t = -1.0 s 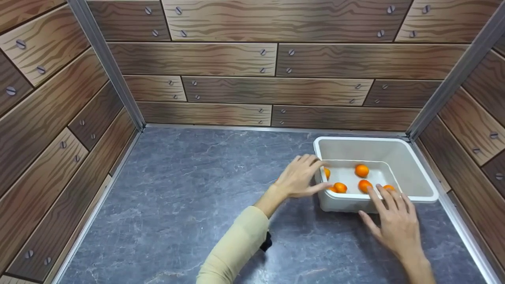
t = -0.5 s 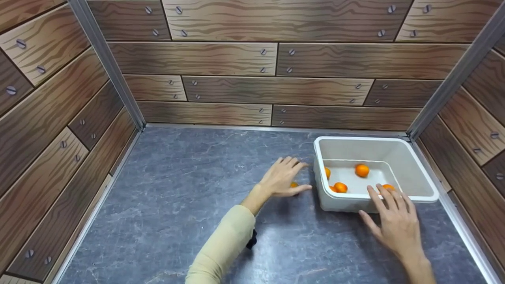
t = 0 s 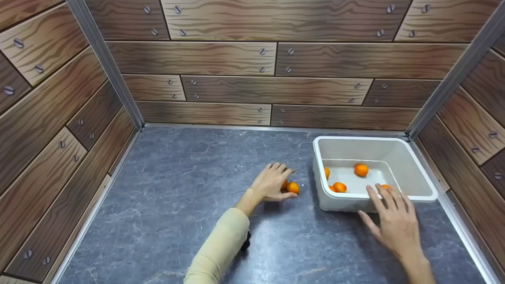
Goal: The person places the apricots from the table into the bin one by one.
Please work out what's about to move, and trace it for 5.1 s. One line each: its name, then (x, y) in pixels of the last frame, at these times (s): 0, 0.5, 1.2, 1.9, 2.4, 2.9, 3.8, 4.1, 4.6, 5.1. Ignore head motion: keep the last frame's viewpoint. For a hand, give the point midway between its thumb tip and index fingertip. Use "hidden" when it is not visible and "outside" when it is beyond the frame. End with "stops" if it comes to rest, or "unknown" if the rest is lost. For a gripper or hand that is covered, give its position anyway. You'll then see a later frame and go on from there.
small orange apricot: (284, 185) (284, 185) (281, 184) (278, 182) (283, 180) (297, 175) (324, 168) (333, 171) (337, 175) (332, 188)
left hand: (301, 186) (296, 186) (290, 187) (286, 185) (291, 182) (305, 178) (330, 171) (338, 175) stops

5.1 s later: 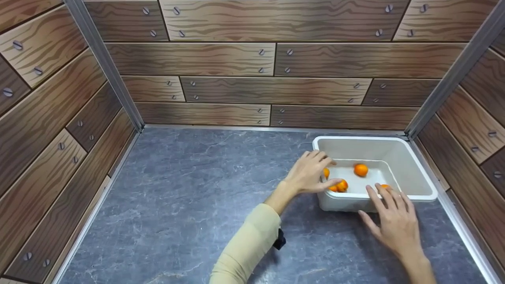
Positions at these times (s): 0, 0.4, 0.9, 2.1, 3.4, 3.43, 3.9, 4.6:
small orange apricot: (291, 189) (291, 189) (291, 189) (291, 189) (294, 184) (295, 184) (298, 180) (308, 169)
left hand: (342, 175) (330, 171) (315, 173) (301, 184) (300, 187) (300, 187) (303, 183) (314, 174)

